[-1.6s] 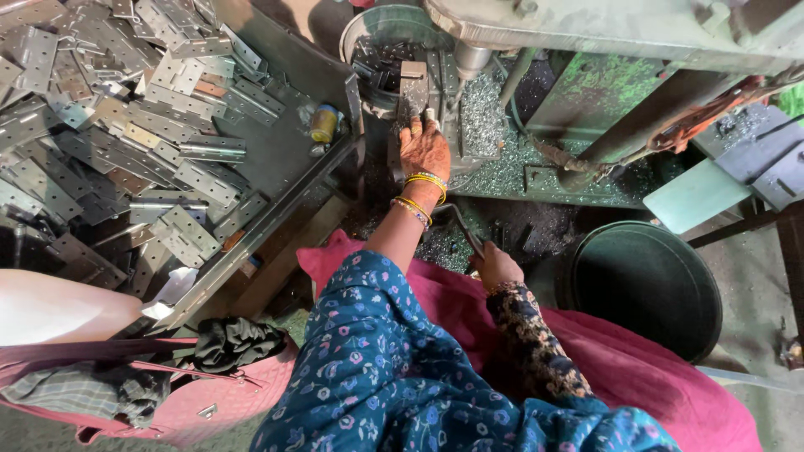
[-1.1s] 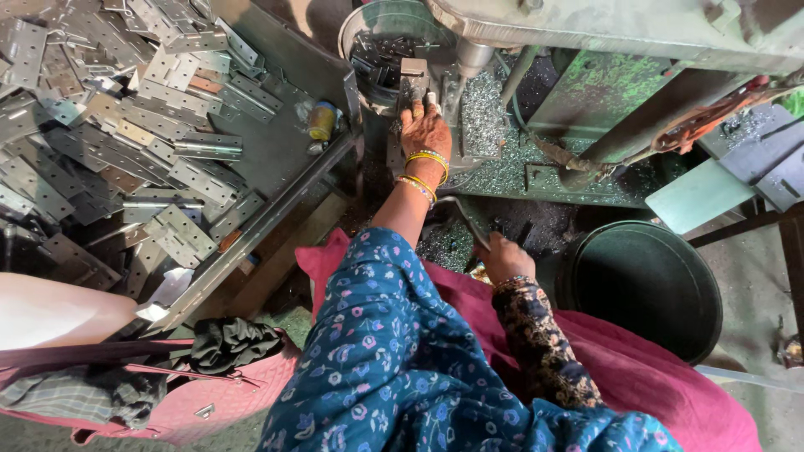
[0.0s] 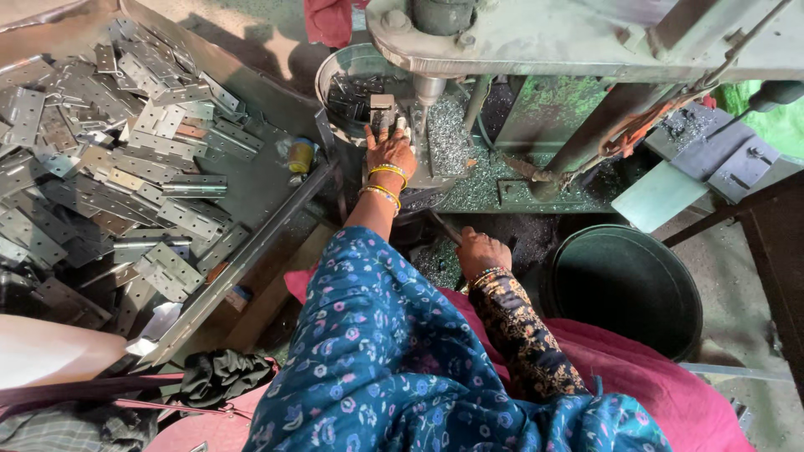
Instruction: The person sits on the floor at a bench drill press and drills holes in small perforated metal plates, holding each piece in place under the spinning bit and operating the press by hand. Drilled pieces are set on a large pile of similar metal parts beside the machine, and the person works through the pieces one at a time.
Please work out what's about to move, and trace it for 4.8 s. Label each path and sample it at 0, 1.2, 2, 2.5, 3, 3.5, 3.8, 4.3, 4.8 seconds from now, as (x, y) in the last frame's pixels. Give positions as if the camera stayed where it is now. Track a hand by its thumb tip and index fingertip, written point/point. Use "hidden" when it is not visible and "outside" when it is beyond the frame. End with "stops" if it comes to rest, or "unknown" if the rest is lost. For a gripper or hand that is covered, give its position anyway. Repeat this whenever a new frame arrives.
bent metal drill press lever: (448, 229) (451, 238) (450, 257) (451, 255) (455, 252) (456, 251) (456, 258) (461, 215) (457, 212)
perforated steel hinge: (415, 124) (415, 140) (417, 148) (417, 145) (413, 136) (407, 121) (403, 117) hidden hidden
perforated steel hinge: (234, 138) (234, 138) (234, 138) (234, 138) (234, 138) (234, 138) (234, 138) (226, 144) (238, 162)
left hand: (411, 148)/(407, 139) (429, 165)/(429, 157) (423, 175)/(416, 174) (418, 163)/(410, 158) (416, 158)/(408, 149) (413, 151)/(408, 148) (418, 141)/(412, 138) (258, 147)/(248, 128) (264, 162)/(263, 161)
right hand: (456, 251)/(468, 243) (457, 257)/(469, 247) (455, 281)/(466, 270) (452, 274)/(466, 269) (456, 270)/(471, 266) (458, 270)/(472, 265) (455, 277)/(468, 272) (471, 206)/(487, 204) (467, 204)/(483, 205)

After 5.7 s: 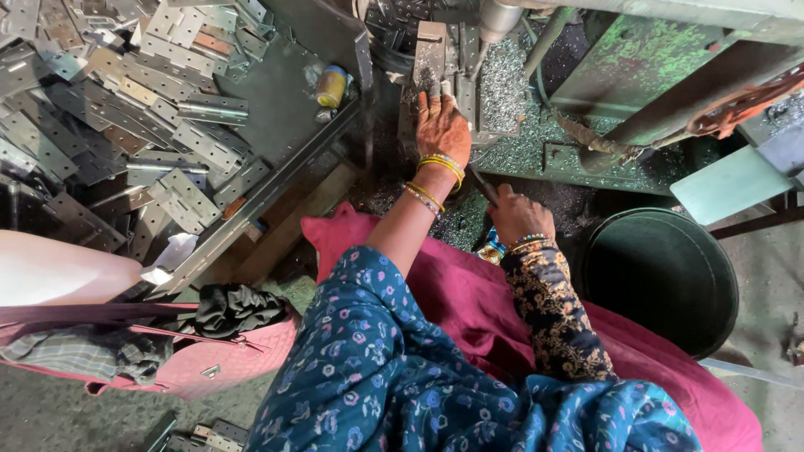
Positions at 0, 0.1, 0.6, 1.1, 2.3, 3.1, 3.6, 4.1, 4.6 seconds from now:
bent metal drill press lever: (485, 188) (479, 207) (478, 217) (478, 213) (478, 213) (484, 199) (484, 189) (487, 193) (485, 198)
perforated steel hinge: (461, 95) (461, 92) (466, 62) (462, 56) (465, 55) (465, 68) (463, 95) (464, 80) (466, 61)
left hand: (463, 123)/(453, 114) (461, 117)/(450, 102) (461, 102)/(452, 87) (458, 96)/(451, 84) (456, 79)/(452, 63) (478, 108)/(477, 102) (460, 124)/(452, 120) (458, 108)/(452, 105) (460, 94)/(454, 87)
right hand: (488, 214)/(504, 207) (480, 227)/(494, 222) (477, 232)/(491, 227) (473, 232)/(490, 229) (478, 226)/(495, 215) (478, 216)/(498, 202) (488, 218)/(503, 206) (489, 223)/(506, 219) (485, 226)/(502, 223)

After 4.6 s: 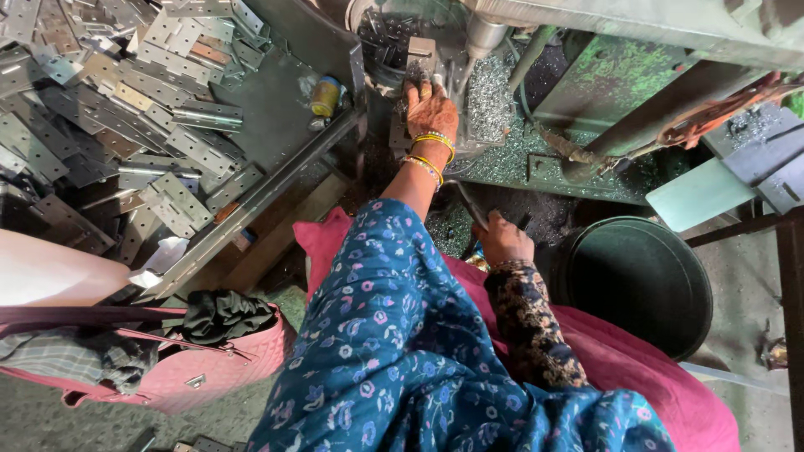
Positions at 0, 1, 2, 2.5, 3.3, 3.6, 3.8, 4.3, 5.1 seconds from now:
shiny perforated steel hinge: (207, 116) (207, 116) (427, 102) (450, 81) (450, 73) (448, 76) (449, 82) (449, 77) (457, 80)
left hand: (448, 108)/(442, 102) (301, 128)/(302, 117) (428, 119)/(434, 101) (452, 123)/(443, 119) (443, 114)/(438, 107) (447, 109)/(440, 98) (444, 113)/(437, 102) (444, 97)/(438, 90) (463, 118)/(466, 111)
right hand: (473, 236)/(489, 233) (484, 230)/(504, 226) (474, 228)/(490, 220) (473, 236)/(488, 231) (472, 239)/(489, 236) (467, 239)/(484, 237) (468, 239)/(484, 235) (468, 241)/(482, 238) (464, 226)/(483, 215)

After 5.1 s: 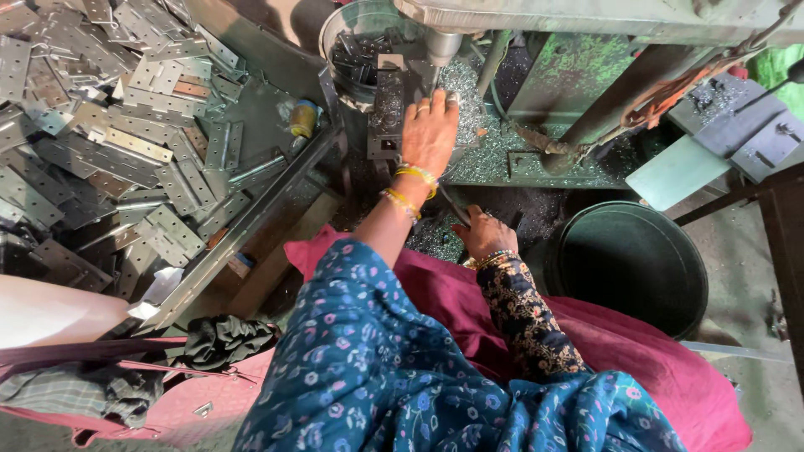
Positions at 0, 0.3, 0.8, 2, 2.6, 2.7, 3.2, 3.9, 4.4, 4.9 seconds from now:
bent metal drill press lever: (455, 207) (458, 208) (455, 228) (457, 220) (470, 206) (468, 208) (459, 209) (457, 208) (456, 207) (453, 227)
shiny perforated steel hinge: (427, 90) (427, 128) (423, 113) (417, 84) hidden hidden hidden hidden hidden hidden
perforated steel hinge: (224, 146) (224, 146) (224, 146) (224, 146) (229, 140) (231, 135) (216, 137) (459, 194) (426, 119) (418, 109)
left hand: (440, 125)/(442, 119) (430, 147)/(417, 137) (429, 142)/(421, 139) (422, 109)/(414, 103) (251, 133)/(218, 126) (235, 131)/(212, 130) (229, 142)/(220, 137) (446, 192)/(450, 173) (431, 158)/(426, 148) (420, 144)/(417, 142)
right hand: (454, 228)/(471, 216) (459, 228)/(474, 217) (456, 250)/(470, 243) (460, 243)/(476, 238) (470, 224)/(487, 212) (468, 226)/(485, 214) (461, 227)/(475, 216) (477, 195)/(480, 182) (461, 227)/(474, 212) (457, 250)/(470, 242)

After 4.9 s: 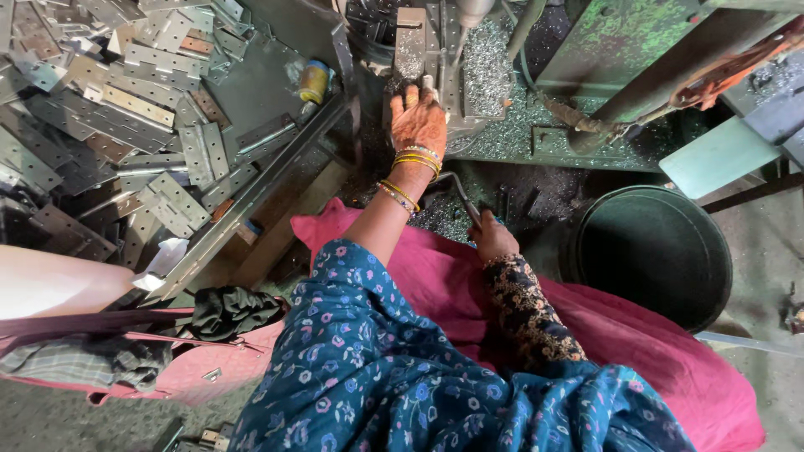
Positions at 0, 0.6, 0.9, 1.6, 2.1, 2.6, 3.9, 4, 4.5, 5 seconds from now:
bent metal drill press lever: (467, 202) (478, 183) (471, 199) (471, 172) (478, 177) (474, 187) (476, 195) (478, 185) (479, 191) (480, 184)
perforated steel hinge: (440, 73) (444, 54) (444, 49) (444, 75) (446, 61) (449, 81) (441, 47) (440, 48) hidden hidden
left hand: (439, 111)/(436, 109) (440, 91)/(434, 87) (438, 87)/(432, 76) (447, 126)/(434, 105) (464, 91)/(454, 87) (452, 107)/(444, 105) (440, 84)/(433, 79) (443, 77)/(435, 73) (348, 101)/(346, 83) (271, 125)/(261, 107)
right hand: (471, 227)/(485, 219) (481, 211)/(499, 201) (475, 223)/(489, 215) (478, 196)/(492, 175) (484, 199)/(496, 184) (480, 215)/(493, 208) (477, 218)/(493, 210) (481, 215)/(498, 204) (489, 217)/(503, 205) (494, 211)/(502, 203)

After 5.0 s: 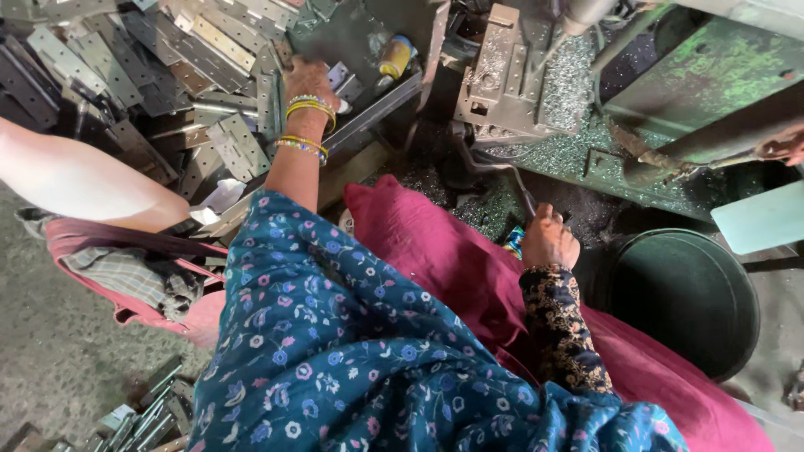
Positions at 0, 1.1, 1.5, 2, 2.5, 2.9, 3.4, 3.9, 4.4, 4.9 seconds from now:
bent metal drill press lever: (525, 195) (519, 187) (509, 205) (513, 200) (516, 196) (506, 208) (506, 208) (508, 206) (506, 208) (524, 171)
dark perforated steel hinge: (343, 85) (526, 62) (530, 51) (530, 56) (515, 111) (523, 72) (530, 54) (528, 54) (531, 51) (544, 63)
left hand: (333, 92)/(327, 72) (525, 105)/(507, 95) (519, 109)/(508, 80) (481, 108)/(493, 89) (505, 138)/(501, 116) (512, 114)/(502, 101) (512, 96)/(506, 79) (509, 93)/(505, 77) (511, 77)/(506, 63) (531, 109)/(539, 91)
right hand: (533, 224)/(543, 218) (535, 214)/(538, 213) (519, 232)/(524, 227) (529, 226)/(530, 223) (531, 219)/(535, 218) (507, 234)/(519, 231) (507, 234)/(520, 229) (514, 229)/(527, 226) (511, 229)/(522, 228) (536, 196)/(542, 180)

